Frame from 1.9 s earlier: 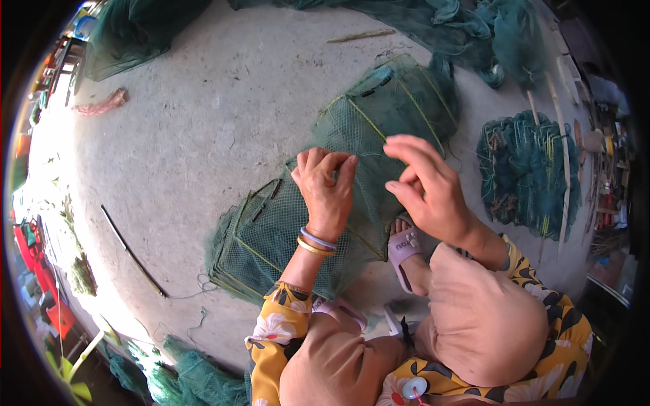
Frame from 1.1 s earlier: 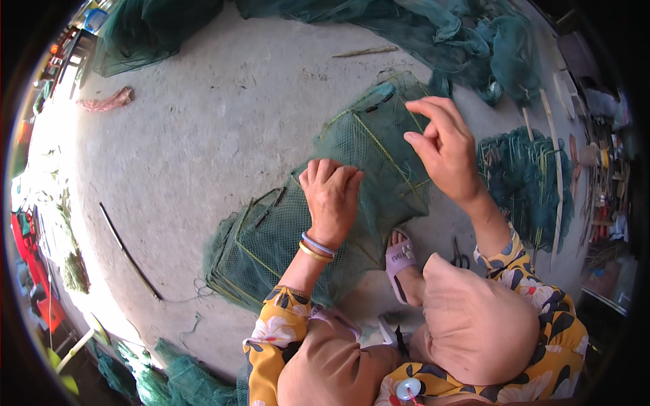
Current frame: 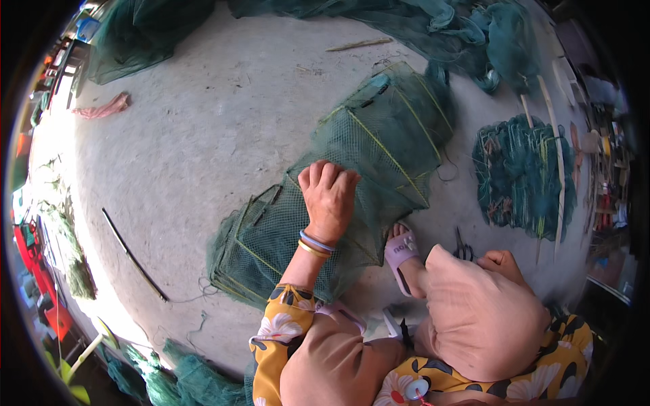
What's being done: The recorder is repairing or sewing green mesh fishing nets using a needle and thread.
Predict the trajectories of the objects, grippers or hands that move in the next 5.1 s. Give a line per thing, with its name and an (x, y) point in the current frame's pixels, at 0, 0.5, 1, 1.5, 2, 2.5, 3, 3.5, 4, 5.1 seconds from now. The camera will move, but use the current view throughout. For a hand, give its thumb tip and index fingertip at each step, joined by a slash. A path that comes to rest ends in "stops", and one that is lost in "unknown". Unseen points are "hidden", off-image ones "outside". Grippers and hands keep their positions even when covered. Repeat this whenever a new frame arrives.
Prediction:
green mesh fish trap with yellow ribs: (335, 193) (339, 172) stops
black-handled scissors: (461, 247) (461, 247) (461, 247) (461, 247) (461, 247) (448, 242) (454, 244) (417, 212) (407, 208) (464, 238)
left hand: (355, 177)/(354, 171) (377, 209)/(384, 198) (347, 185)/(359, 183) (354, 206)/(356, 206) (342, 181)/(348, 186) (333, 173)/(336, 175) (328, 181)/(332, 181) (332, 186)/(336, 186) (338, 192)/(340, 193) (311, 203)/(315, 205)
right hand: (476, 263)/(482, 275) (470, 234)/(462, 233) (450, 232)/(444, 226) (344, 169)/(345, 186) (442, 206)/(423, 211) (443, 252)/(451, 243) (445, 247)/(447, 226) (400, 199)/(386, 213) (396, 189)/(379, 208) (394, 212)/(390, 204)

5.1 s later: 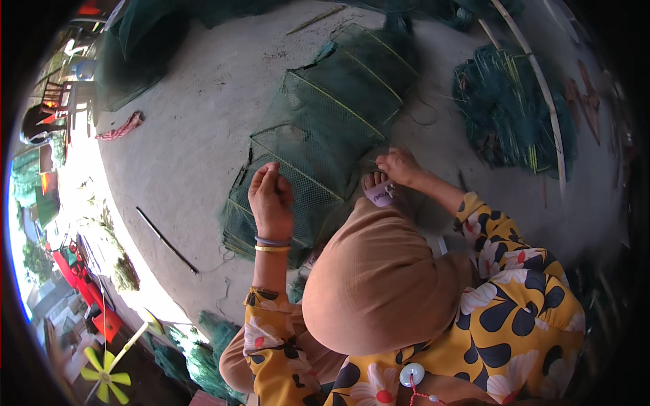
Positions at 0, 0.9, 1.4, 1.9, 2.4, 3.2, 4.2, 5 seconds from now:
green mesh fish trap with yellow ribs: (315, 142) (311, 158) (311, 160) (310, 160) (311, 154) (313, 148) stops
long metal needle: hidden hidden (323, 141) (320, 139) (313, 135) (316, 138) (309, 138) (311, 141)
left hand: (275, 164)/(279, 165) (256, 173)/(256, 164) (276, 160)/(274, 151) (273, 160)/(272, 151) (276, 156)/(274, 145) (282, 137)/(277, 120) (281, 136)/(275, 121) (279, 133)/(277, 126)
right hand: (384, 166)/(378, 158) (378, 161)/(383, 168) (336, 158)/(336, 161) (326, 148)/(329, 155) (319, 146)/(321, 152) stops

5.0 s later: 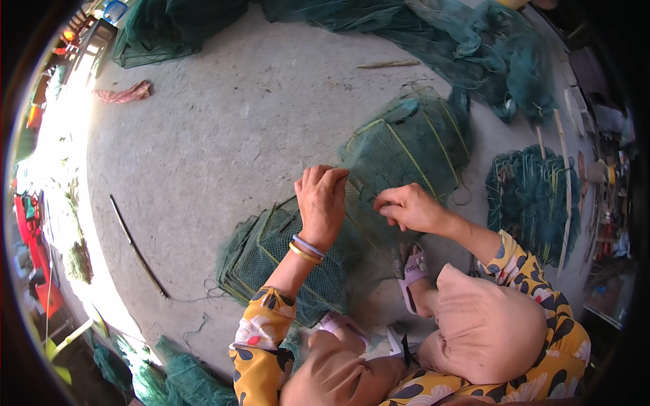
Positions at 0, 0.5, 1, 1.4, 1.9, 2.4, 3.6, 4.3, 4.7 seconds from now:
green mesh fish trap with yellow ribs: (348, 200) (346, 201) (346, 201) (346, 201) (348, 201) (349, 204) (345, 213) stops
long metal needle: (372, 200) (372, 202) (371, 201) (367, 197) (364, 185) (348, 142) (385, 81) (459, 74) (589, 150)
green thread: hidden hidden hidden hidden hidden hidden (361, 164) (398, 176) (447, 169)
left hand: (342, 181)/(344, 173) (342, 182)/(343, 175) (339, 180)/(340, 174) (340, 181)/(341, 175) (346, 183)/(348, 175) (348, 183)/(353, 176) (345, 218)/(347, 206) (356, 223)/(358, 228) (356, 195)/(363, 201)
right hand: (382, 210)/(378, 210) (383, 213)/(378, 213) (382, 214)/(378, 214) (377, 209)/(375, 208) (374, 190)/(374, 180) (348, 162)/(357, 159) (382, 77)/(368, 93) (454, 85)/(427, 99) (594, 155)/(562, 141)

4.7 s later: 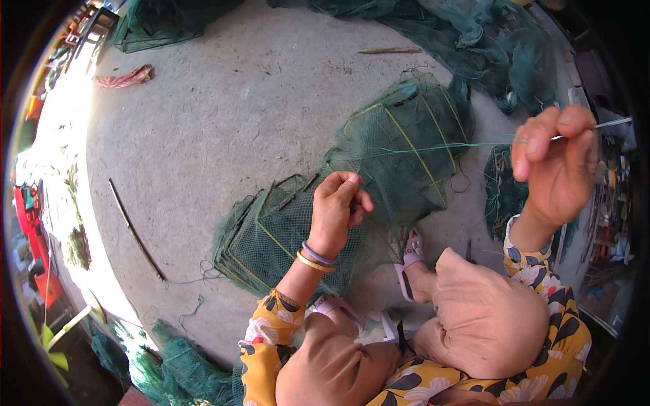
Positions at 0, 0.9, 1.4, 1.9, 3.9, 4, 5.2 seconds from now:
long metal needle: (584, 130) (592, 143) hidden hidden (402, 153) (402, 153) (411, 184)
green thread: (442, 147) (420, 147) (399, 205) (415, 204) (356, 172) (356, 172) (358, 179)
left hand: (353, 174)/(360, 181) (345, 170)/(349, 176) (372, 181)/(370, 184) (362, 165)/(369, 165) (349, 176)/(346, 173) stops
right hand: (590, 136)/(556, 119) (583, 152)/(559, 138) (468, 247)/(463, 236) (479, 264)/(477, 267) (356, 161)/(355, 158) (355, 162)/(354, 159) (366, 169)/(364, 165)

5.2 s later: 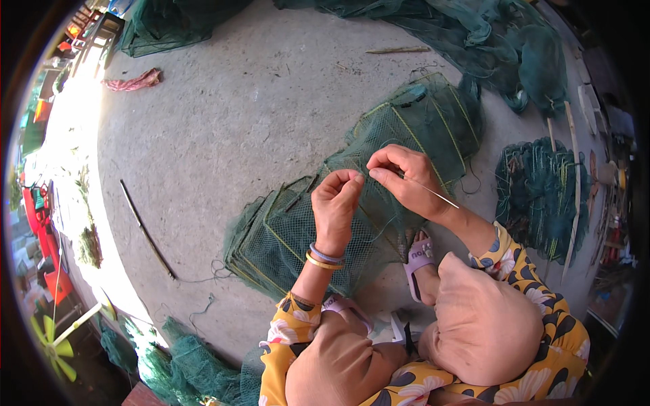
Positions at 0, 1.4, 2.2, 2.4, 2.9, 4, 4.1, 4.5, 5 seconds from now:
long metal needle: (421, 187) (445, 187) (416, 155) (442, 168) (470, 164) (390, 198) stops
green thread: (368, 181) (385, 197) (399, 211) (382, 182) (390, 165) (373, 179) stops
left hand: (358, 177)/(359, 176) (375, 199)/(380, 201) (418, 255)/(416, 244) (368, 212)/(365, 205) (354, 164)/(352, 155) (349, 157)/(347, 155) stops
right hand: (376, 171)/(374, 167) (391, 190)/(387, 195) (375, 174)/(378, 188) (396, 189)/(399, 201) (418, 181)/(421, 190) (400, 215)/(393, 222) stops

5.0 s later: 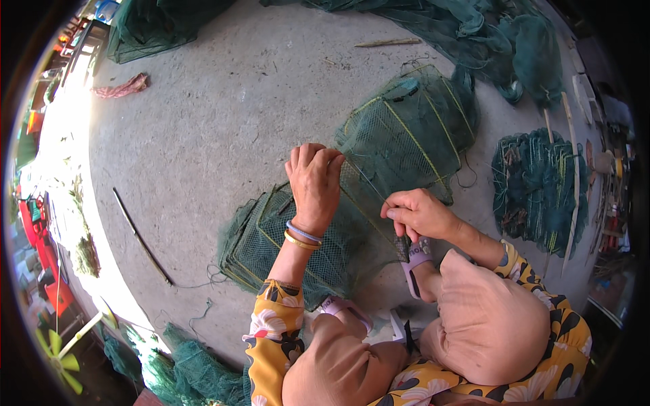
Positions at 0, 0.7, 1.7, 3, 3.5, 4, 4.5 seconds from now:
long metal needle: (380, 195) (367, 179) (367, 29) (402, 174) (492, 106) (533, 191) (550, 288)
green thread: (366, 181) hidden (352, 127) (369, 169) (406, 183) (412, 204) (420, 226)
left hand: (340, 158)/(336, 156) (350, 167)/(345, 161) (351, 168)/(348, 165) (348, 165)/(344, 162) (346, 167)/(342, 163) (347, 171)/(343, 167) (363, 166)/(361, 159)
right hand: (392, 213)/(386, 219) (378, 192)/(374, 196) (367, 20)/(350, 38) (396, 171)/(374, 154) (492, 143)/(467, 167) (472, 263)/(475, 272) (503, 298)/(503, 297)

